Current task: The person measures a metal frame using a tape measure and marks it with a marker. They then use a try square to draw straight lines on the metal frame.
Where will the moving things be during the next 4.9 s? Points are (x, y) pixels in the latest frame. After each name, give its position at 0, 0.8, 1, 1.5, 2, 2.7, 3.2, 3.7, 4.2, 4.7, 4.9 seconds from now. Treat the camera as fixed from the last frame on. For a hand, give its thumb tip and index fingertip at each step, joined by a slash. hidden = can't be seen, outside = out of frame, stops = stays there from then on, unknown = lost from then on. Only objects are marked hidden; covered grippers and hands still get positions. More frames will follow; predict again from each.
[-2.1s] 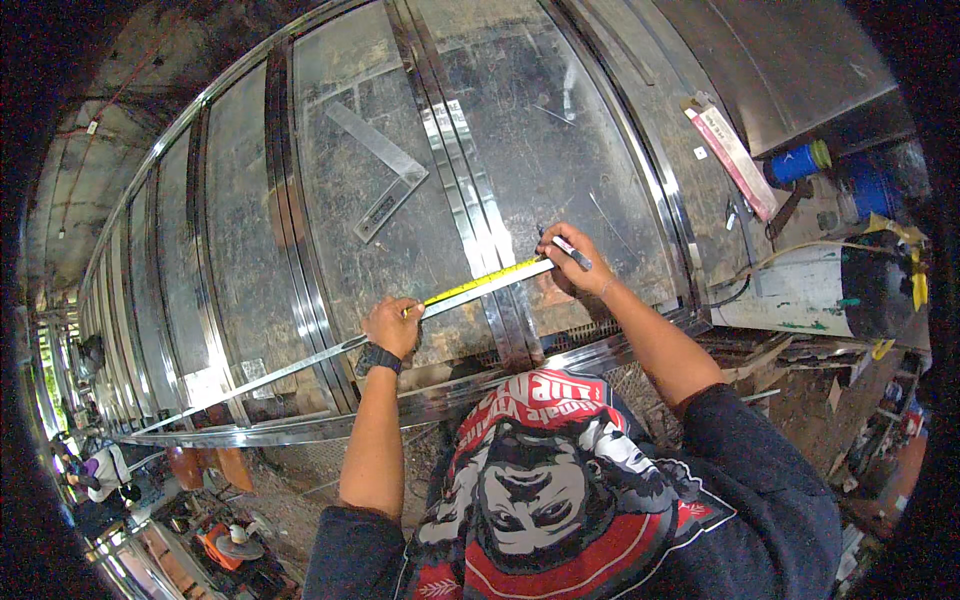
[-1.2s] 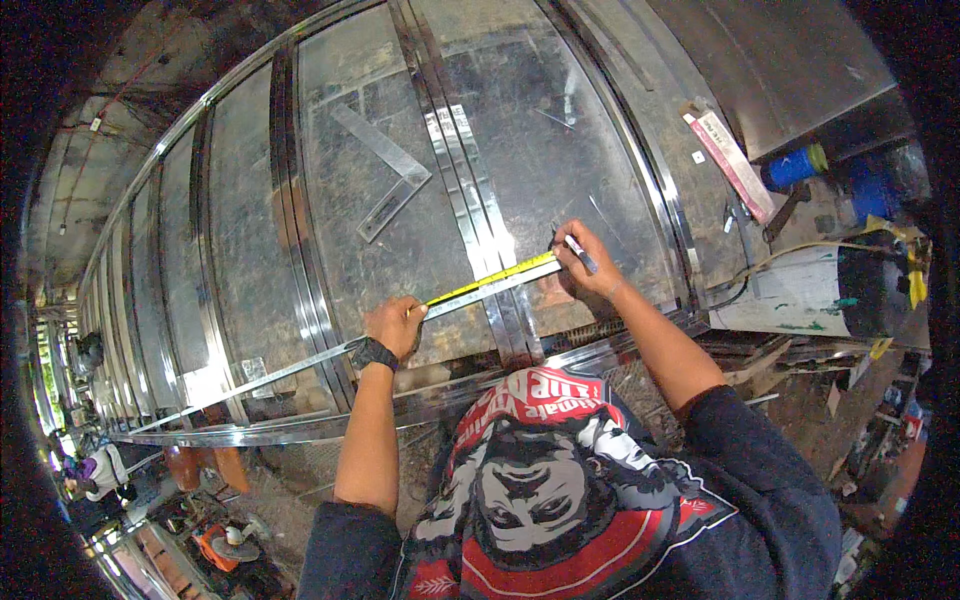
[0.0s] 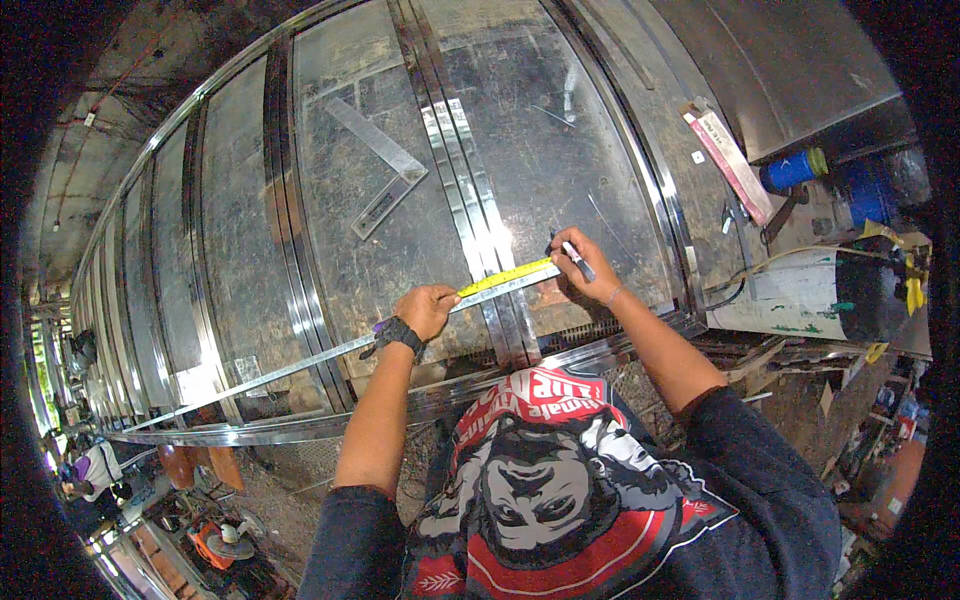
white marker with dark cap: (576, 259) (578, 264) (581, 262) (600, 287) (597, 278) (580, 309) (573, 314) (566, 312) (545, 315) (537, 331) (534, 330)
right hand: (557, 255)/(558, 246) (556, 259)/(559, 247) (563, 254)/(565, 243) (580, 272)/(575, 262) (577, 266)/(575, 257) (546, 296)/(556, 294) (544, 296)/(553, 293) (536, 297)/(547, 295) (512, 303)/(523, 303) (507, 318)/(515, 313) (507, 320)/(514, 313)

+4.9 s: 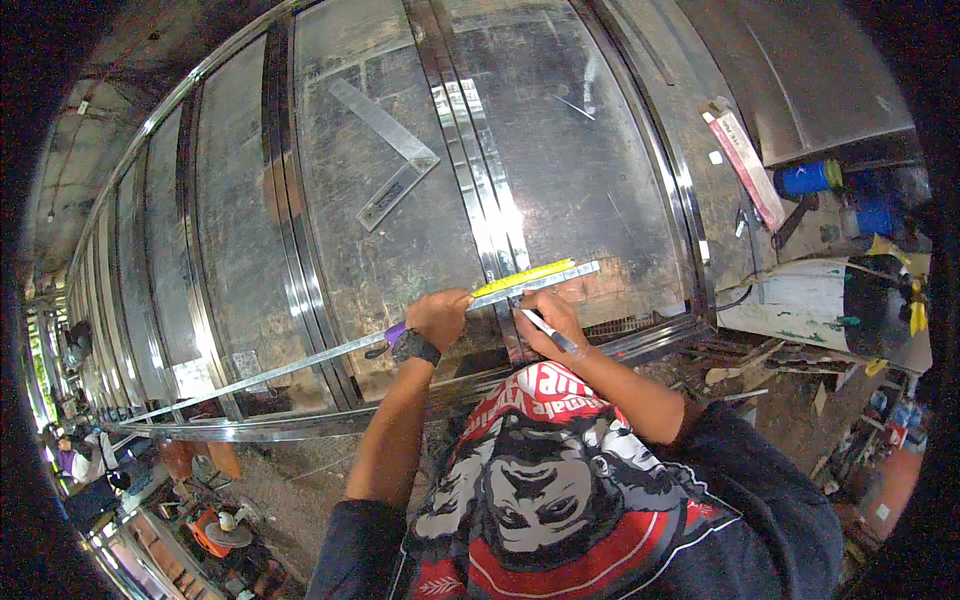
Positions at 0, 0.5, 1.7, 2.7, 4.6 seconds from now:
white marker with dark cap: (547, 330) (576, 320) (553, 323) (549, 315) (575, 318)
right hand: (520, 318)/(528, 312) (546, 298)/(555, 296) (529, 307)/(539, 302) (518, 304)/(530, 302) (542, 303)/(552, 301)

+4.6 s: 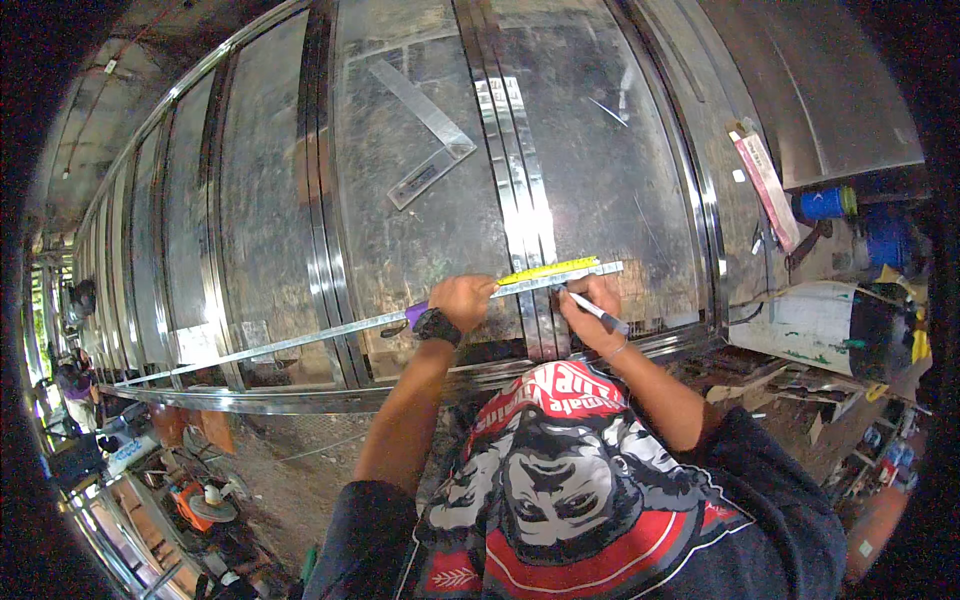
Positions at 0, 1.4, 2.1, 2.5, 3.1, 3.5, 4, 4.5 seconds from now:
yellow tape measure with purple case: (530, 273) (535, 268) (516, 275) (517, 271) (503, 271) (503, 274) (513, 271) (514, 272)
white marker with dark cap: (595, 310) (552, 306) (556, 298) (552, 282) (553, 281) (553, 285) (614, 335) (544, 317)
left hand: (493, 285)/(490, 287) (501, 281)/(497, 283) (501, 282)/(495, 285) (501, 281)/(495, 276) (467, 283)/(461, 281) stops
right hand: (564, 292)/(574, 292) (518, 296)/(529, 294) (522, 282)/(528, 272) (540, 266)/(541, 256) (538, 266)/(540, 257) (542, 270)/(544, 259) (609, 305)/(613, 293) (515, 300)/(525, 297)

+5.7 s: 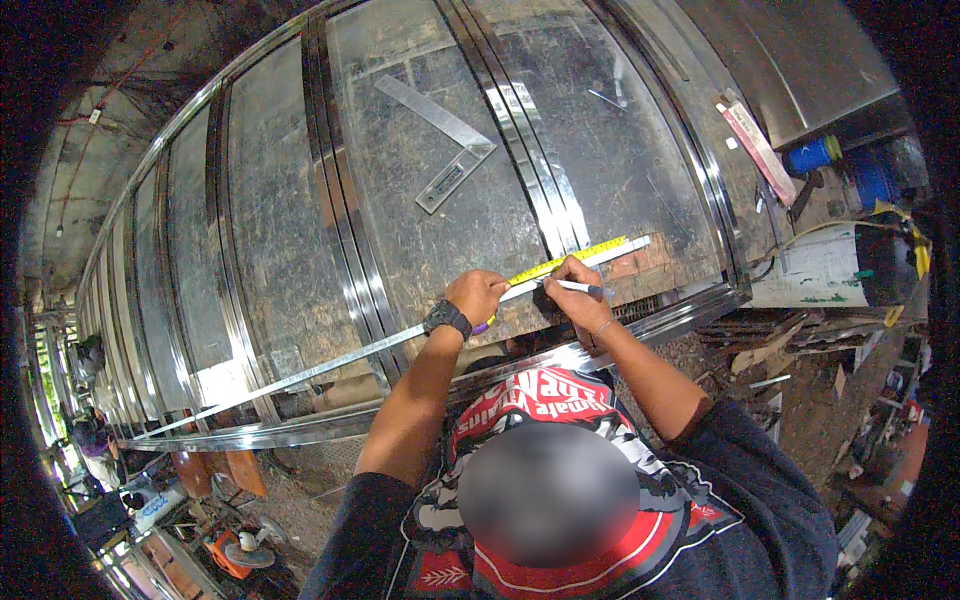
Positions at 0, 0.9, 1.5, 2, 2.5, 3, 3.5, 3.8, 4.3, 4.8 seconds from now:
yellow tape measure with purple case: (545, 267) (524, 279) (495, 287) (496, 285) (511, 279) stops
white marker with dark cap: (579, 286) (568, 284) (565, 282) (570, 286) (589, 325) (560, 342) stops
left hand: (507, 285)/(501, 286) (506, 293)/(492, 278) (419, 321)/(416, 318) (425, 315)/(422, 316) (425, 313)/(422, 313) (425, 312)/(421, 317) (424, 313)/(420, 315) (424, 313)/(419, 314) (422, 316)/(419, 317) (435, 321)/(434, 318)
right hand: (545, 283)/(557, 284) (554, 269)/(551, 258) (553, 268)/(549, 257) (562, 264)/(563, 248) (583, 300)/(596, 287) (548, 317)/(554, 308) (554, 317)/(561, 307) (555, 317)/(563, 307) (556, 316)/(563, 308) (551, 323)/(559, 307)

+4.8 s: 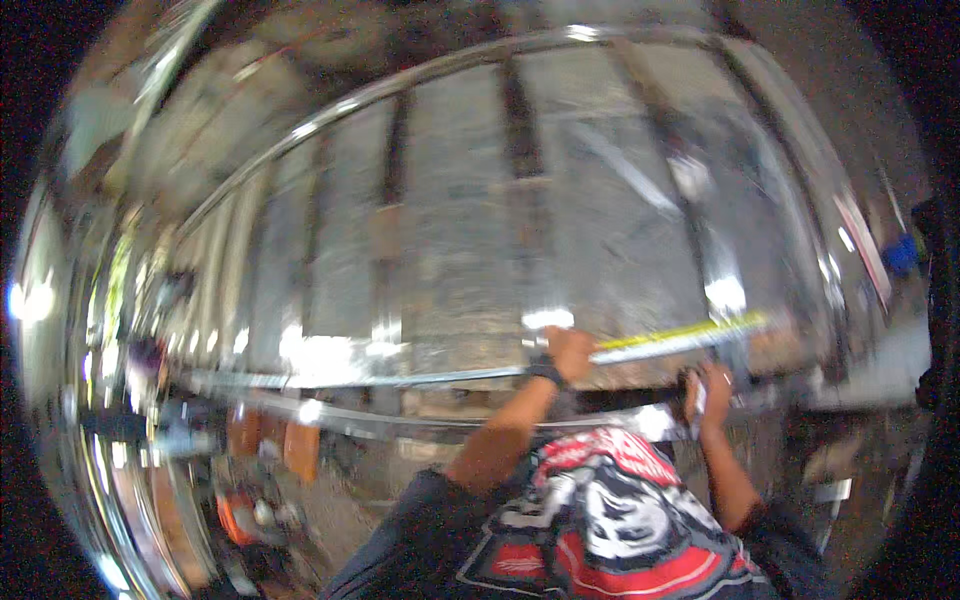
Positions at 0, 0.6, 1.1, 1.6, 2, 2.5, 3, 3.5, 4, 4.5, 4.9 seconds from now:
white marker with dark cap: (701, 400) hidden hidden (584, 397) (686, 419) (711, 401) (695, 393) (680, 393) (678, 379) (682, 363) (679, 364)
left hand: (588, 357)/(586, 354) (615, 336)/(610, 336) (613, 348)/(613, 342) (594, 354)/(591, 352) (585, 350)/(581, 352) stops
right hand: (693, 378)/(702, 365) (661, 359)/(664, 339) (673, 368)/(677, 351) (579, 421)/(577, 383) (665, 410)/(667, 382) (695, 384)/(698, 362) (679, 378)/(680, 356) (664, 377)/(664, 356) (658, 365)/(660, 351) (656, 353)/(667, 353) (656, 354)/(666, 353)

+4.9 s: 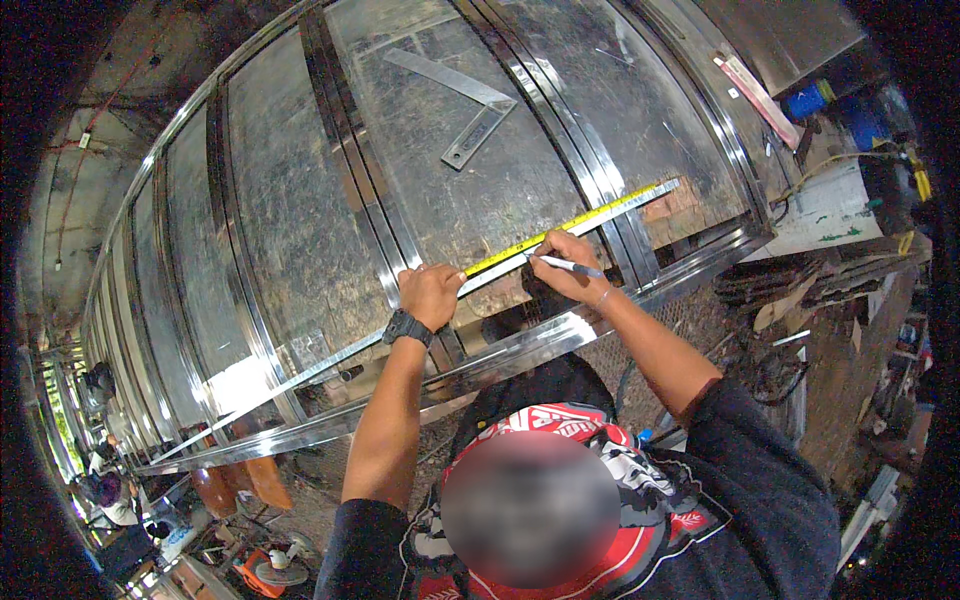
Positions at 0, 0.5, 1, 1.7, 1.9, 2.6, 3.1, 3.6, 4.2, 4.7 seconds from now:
yellow tape measure with purple case: (531, 243) (527, 244) (525, 246) (517, 248) (518, 247) (520, 248) (527, 244) (529, 243) (437, 179) (442, 474)
white marker with dark cap: (567, 265) (560, 270) (557, 271) (544, 276) (545, 275) (548, 272) (536, 280) (533, 279) (605, 333) (487, 382)
left hand: (460, 277)/(457, 282) (463, 278)/(459, 279) (464, 278)/(460, 280) (464, 275)/(461, 283) (464, 275)/(462, 283) (467, 274)/(464, 283) (470, 274)/(464, 281) (470, 274)/(465, 282) (416, 284)/(420, 284) (393, 459)/(385, 449)
right hand: (535, 263)/(547, 258) (524, 267)/(536, 263) (522, 270)/(535, 263) (510, 275)/(521, 270) (510, 274)/(521, 269) (511, 275)/(524, 270) (500, 282)/(512, 276) (499, 282)/(510, 275) (561, 315)/(554, 301) (455, 394)/(439, 382)

